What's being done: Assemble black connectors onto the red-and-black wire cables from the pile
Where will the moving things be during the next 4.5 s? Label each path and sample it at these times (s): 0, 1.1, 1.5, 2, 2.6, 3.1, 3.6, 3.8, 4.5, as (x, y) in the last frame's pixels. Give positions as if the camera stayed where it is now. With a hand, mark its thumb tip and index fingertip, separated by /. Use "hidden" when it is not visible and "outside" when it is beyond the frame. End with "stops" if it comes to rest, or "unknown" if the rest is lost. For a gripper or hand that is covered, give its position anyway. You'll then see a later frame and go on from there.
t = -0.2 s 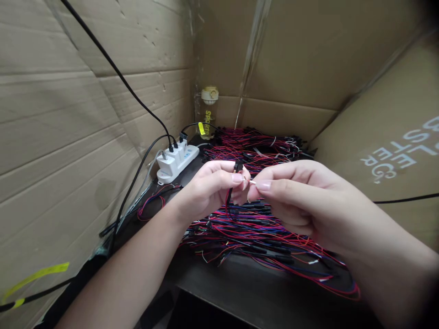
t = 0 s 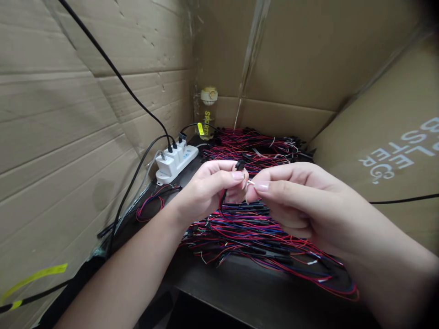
red-and-black wire cable with black connectors: (229, 190) (247, 190) (248, 187) (245, 180) (245, 182) (248, 180) (249, 184) (250, 184) (245, 180)
left hand: (248, 174)/(236, 192) (253, 195)/(229, 201) (252, 188)/(227, 195) (252, 172)/(244, 181) (251, 177)/(244, 187) (253, 173)/(244, 184) (254, 186)/(239, 196) (257, 188)/(241, 197) (246, 183)/(237, 192)
right hand: (251, 185)/(250, 205) (255, 194)/(261, 201) (255, 191)/(264, 197) (252, 182)/(262, 189) (248, 190)/(263, 194) (258, 184)/(265, 193) (259, 192)/(264, 203) (263, 194)/(268, 205) (255, 193)/(252, 199)

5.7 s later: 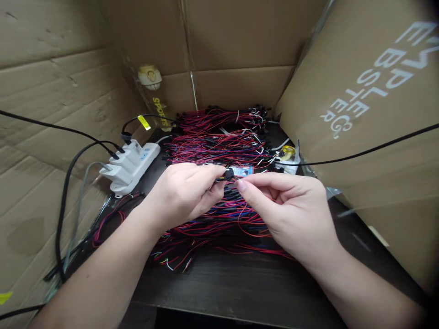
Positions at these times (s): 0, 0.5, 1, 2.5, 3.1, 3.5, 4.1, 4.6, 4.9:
red-and-black wire cable with black connectors: (230, 178) (226, 179) (221, 185) (221, 185) (219, 187) stops
left hand: (220, 186)/(225, 179) (224, 182)/(224, 184) (223, 190)/(208, 199) (220, 188)/(213, 201) (221, 188)/(209, 201) (219, 191)/(207, 202) (218, 191)/(201, 199) (220, 191)/(203, 200) (218, 190)/(205, 201)
right hand: (237, 184)/(232, 185) (231, 195)/(223, 202) (233, 195)/(229, 197) (225, 200)/(225, 206) (222, 201)/(223, 205) (225, 199)/(225, 208) (217, 198)/(222, 200) (216, 198)/(225, 199) (217, 199)/(222, 203)

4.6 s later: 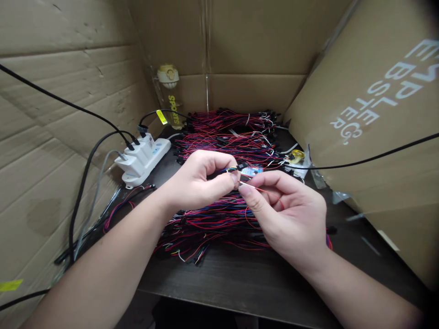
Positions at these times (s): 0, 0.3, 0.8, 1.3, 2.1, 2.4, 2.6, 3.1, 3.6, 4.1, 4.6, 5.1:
red-and-black wire cable with black connectors: (239, 176) (239, 176) (237, 174) (237, 173) (240, 178) (240, 177) (241, 176) (241, 174) (241, 170) (246, 173) stops
left hand: (242, 180)/(225, 189) (241, 179)/(227, 189) (234, 177)/(224, 189) (235, 174)/(227, 186) (236, 185)/(227, 193) (238, 185)/(227, 193) (238, 183)/(228, 193) (239, 178)/(228, 187) (245, 175)/(239, 175) (247, 177)/(243, 178) (249, 176)/(247, 176) (248, 174)/(243, 173)
right hand: (238, 187)/(246, 189) (239, 188)/(245, 192) (238, 188)/(239, 185) (246, 186)/(244, 176) (247, 191)/(238, 186) (245, 190)/(236, 179) (244, 189)/(236, 177) (248, 190)/(236, 177) (250, 187)/(237, 175) (251, 186)/(239, 181) (252, 184)/(242, 175) (249, 182)/(240, 172)

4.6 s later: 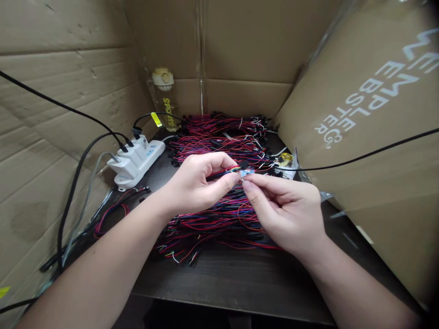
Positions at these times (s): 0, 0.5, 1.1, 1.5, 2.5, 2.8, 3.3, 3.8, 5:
red-and-black wire cable with black connectors: (241, 175) (240, 174) (243, 174) (241, 175) (236, 176) (230, 174) (193, 193) (211, 204) (379, 21)
left hand: (242, 178)/(239, 178) (241, 176)/(236, 175) (240, 178)/(237, 179) (240, 177)/(234, 177) (234, 178)/(228, 178) (231, 162)/(217, 173) (172, 101)/(183, 138) (207, 120)/(212, 144) (213, 148)/(203, 177)
right hand: (244, 185)/(234, 177) (241, 184)/(233, 174) (244, 186)/(232, 176) (242, 189)/(242, 186) (239, 192)/(231, 180) (242, 196)/(226, 199) (238, 210)/(226, 190) (257, 184)/(239, 161) unknown

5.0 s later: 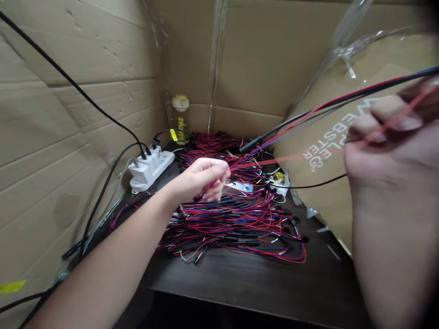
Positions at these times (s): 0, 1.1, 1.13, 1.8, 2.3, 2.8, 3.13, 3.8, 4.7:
red-and-black wire cable with black connectors: (322, 111) (226, 164) (227, 166) (225, 168) hidden hidden hidden hidden hidden
red-and-black wire cable with black connectors: hidden hidden hidden hidden hidden (213, 204) (215, 191) (225, 180) (209, 180)
left hand: (229, 163)/(218, 184) (188, 162)/(188, 158) (188, 162)/(188, 159) (187, 174)/(188, 163) (198, 166)/(198, 160) (197, 166)/(199, 164) (204, 160)/(204, 165) (205, 145)/(204, 157) (152, 123)/(159, 135)
right hand: (416, 40)/(368, 90) (267, 165)/(268, 162) (266, 166)/(267, 163) (265, 167)/(265, 162) (216, 207)/(212, 201) (213, 206)/(211, 205) (219, 193)/(220, 193) (229, 183)/(231, 182) (230, 199)/(225, 196)

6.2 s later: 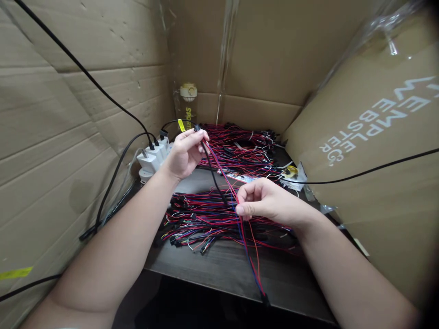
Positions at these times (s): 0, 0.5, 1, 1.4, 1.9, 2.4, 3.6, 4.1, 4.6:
red-and-black wire cable with black connectors: (237, 208) (233, 204) (232, 200) (228, 199) (228, 199) (231, 198) (235, 212) (252, 230) (250, 236)
left hand: (205, 126)/(205, 137) (203, 127)/(204, 134) (200, 126)/(201, 133) (200, 125)/(201, 132) (204, 125)/(204, 135) (202, 127)/(203, 136) (211, 124)/(211, 138) (238, 164)/(235, 174) (238, 170)/(240, 177)
right hand: (234, 215)/(243, 213) (238, 199)/(236, 203) (234, 200)/(231, 195) (229, 197)/(229, 191) (223, 194)/(226, 185) (220, 192)/(223, 179) (225, 180)/(225, 186) (233, 181)/(240, 193) (240, 180)/(242, 190)

